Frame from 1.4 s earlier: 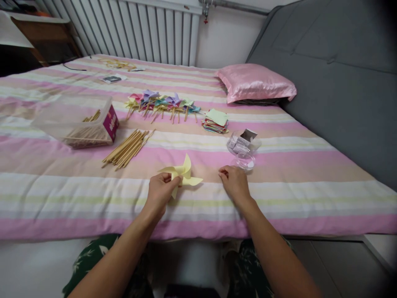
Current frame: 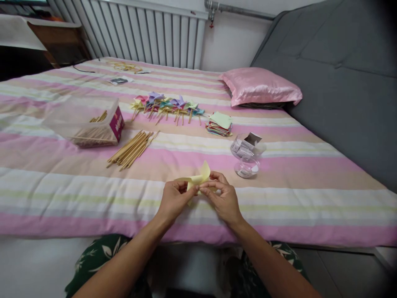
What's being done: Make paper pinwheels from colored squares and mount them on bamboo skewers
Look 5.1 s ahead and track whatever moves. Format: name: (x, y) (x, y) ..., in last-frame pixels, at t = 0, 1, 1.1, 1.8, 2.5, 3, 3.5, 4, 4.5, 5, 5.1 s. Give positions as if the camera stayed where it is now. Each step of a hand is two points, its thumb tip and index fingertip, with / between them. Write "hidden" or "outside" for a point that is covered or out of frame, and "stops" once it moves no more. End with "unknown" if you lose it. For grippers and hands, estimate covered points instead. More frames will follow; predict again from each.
yellow paper pinwheel: (200, 180) (202, 180) (203, 180) (201, 182) (202, 182) (201, 183) (203, 184) (201, 185) (204, 186) (210, 181) (210, 180)
left hand: (202, 186)/(195, 195) (202, 188)/(196, 197) (201, 189)/(195, 197) (200, 188)/(185, 200) (200, 189)/(189, 202) (200, 189)/(185, 202) (202, 189)/(190, 202) (203, 189)/(197, 195) (203, 192)/(201, 194) (164, 155)/(168, 160) (160, 151)/(158, 149)
right hand: (201, 188)/(199, 186) (203, 187)/(209, 185) (202, 187)/(209, 178) (200, 189)/(198, 186) (200, 189)/(198, 186) (200, 189)/(199, 187) (201, 189)/(199, 185) (204, 186)/(200, 185) (201, 188)/(199, 186) (211, 181)/(209, 177) (210, 180)/(208, 177)

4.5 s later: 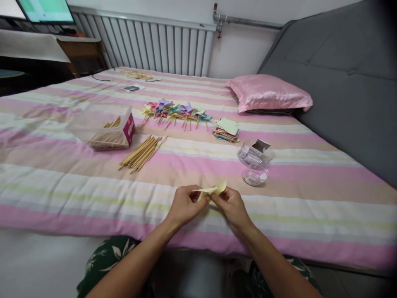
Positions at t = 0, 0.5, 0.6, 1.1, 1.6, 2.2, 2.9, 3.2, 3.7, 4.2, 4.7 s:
yellow paper pinwheel: (212, 191) (218, 187) (218, 186) (218, 185) (220, 184) (228, 179) (211, 204) (213, 200) (213, 195) (212, 194) (211, 193)
bamboo skewer: hidden hidden hidden (157, 151) (186, 172) (195, 177) (204, 178) (209, 181) (211, 185) stops
left hand: (211, 197)/(209, 199) (174, 160)/(177, 164) (169, 156)/(167, 153) (167, 159)/(159, 156) (187, 177)/(186, 173) (189, 179)/(189, 172) (193, 183)/(200, 179) (193, 185)/(202, 181) (196, 186)/(203, 185) stops
right hand: (209, 194)/(207, 192) (219, 186)/(217, 183) (218, 186)/(216, 182) (218, 186)/(215, 182) (220, 186)/(217, 181) (227, 181)/(228, 178) (220, 198)/(217, 198) (223, 196)/(220, 194) (225, 193)/(222, 192) stops

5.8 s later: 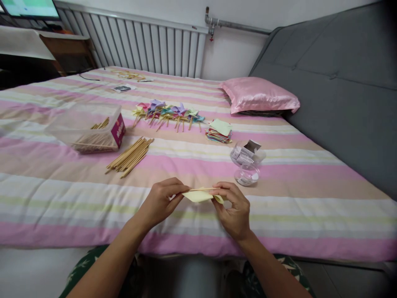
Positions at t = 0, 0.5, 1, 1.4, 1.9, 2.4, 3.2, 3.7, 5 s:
yellow paper pinwheel: (202, 196) (201, 196) (202, 195) (202, 195) (202, 195) (205, 195) (211, 166) (217, 165) (219, 171)
bamboo skewer: (200, 190) (200, 189) (200, 189) (199, 189) (198, 191) (197, 186) (194, 179) (203, 182) (202, 184)
small metal thumbtack: hidden hidden hidden hidden hidden hidden (211, 166) (217, 165) (219, 171)
left hand: (183, 192)/(192, 190) (183, 191)/(193, 190) (184, 191)/(193, 190) (184, 192)/(193, 192) (185, 193)/(193, 193) (188, 195)/(196, 195) (189, 187)/(193, 189) (199, 191)/(202, 195) (196, 192)/(201, 195)
right hand: (213, 195)/(211, 193) (213, 196)/(211, 194) (213, 195)/(211, 192) (215, 194)/(212, 193) (216, 194)/(212, 192) (218, 192)/(218, 190) (227, 179)/(225, 172) (225, 179)/(223, 184) (226, 181)/(223, 183)

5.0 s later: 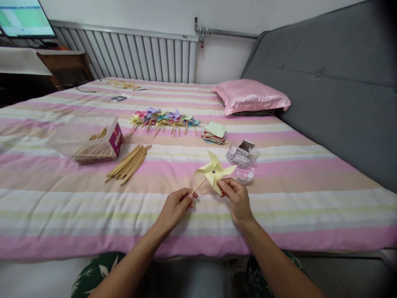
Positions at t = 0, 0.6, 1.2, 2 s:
yellow paper pinwheel: (214, 172) (222, 179) (222, 180) (217, 177)
bamboo skewer: (199, 186) (206, 191) (206, 193) (200, 190)
left hand: (193, 194)/(198, 197) (199, 199)/(204, 204) (200, 201)/(205, 206) (194, 197)/(199, 202)
right hand: (221, 181)/(219, 184) (222, 179)/(223, 180) (222, 180)/(223, 182) (238, 173)/(237, 167)

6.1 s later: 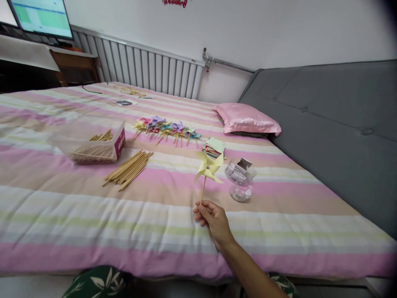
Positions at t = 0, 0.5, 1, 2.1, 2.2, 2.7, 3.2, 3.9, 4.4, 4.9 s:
yellow paper pinwheel: (208, 167) (208, 168) (204, 169) (183, 181) (183, 181) (183, 181) (182, 181) (194, 174) (187, 180) (189, 179)
bamboo skewer: (203, 192) (203, 191) (201, 193) (186, 205) (186, 206) (186, 206) (186, 206) (193, 200) (189, 205) (189, 204)
small metal thumbtack: (208, 167) (207, 168) (204, 169) hidden hidden hidden hidden (194, 174) (187, 180) (189, 178)
right hand: (199, 205)/(197, 205) (198, 205)/(196, 206) (197, 207)/(194, 207) (188, 222)/(184, 221) (189, 222)/(183, 221) (188, 222)/(183, 221) (187, 222)/(183, 222) (192, 216)/(187, 215) (188, 220)/(185, 219) (188, 220)/(185, 220)

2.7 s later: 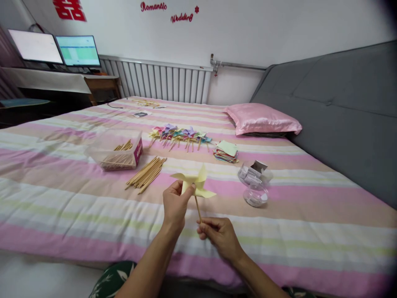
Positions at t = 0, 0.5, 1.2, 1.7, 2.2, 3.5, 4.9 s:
yellow paper pinwheel: (194, 184) (193, 184) (205, 177) (198, 183) (200, 182) (210, 175) (224, 185)
bamboo skewer: (198, 208) (198, 208) (204, 202) (201, 207) (201, 207) (208, 199) (219, 205)
small metal thumbtack: hidden hidden (205, 177) (198, 183) (200, 181) (210, 175) (224, 185)
left hand: (195, 184)/(194, 181) (195, 184)/(194, 181) (201, 189)/(197, 176) (194, 185)/(196, 189) (197, 185)/(198, 191) (193, 193)/(196, 198) (225, 214)/(223, 213)
right hand: (200, 223)/(196, 223) (199, 224)/(196, 224) (204, 218)/(200, 217) (201, 221)/(197, 220) (200, 222)/(198, 221) (206, 215)/(202, 214) (238, 209)/(259, 193)

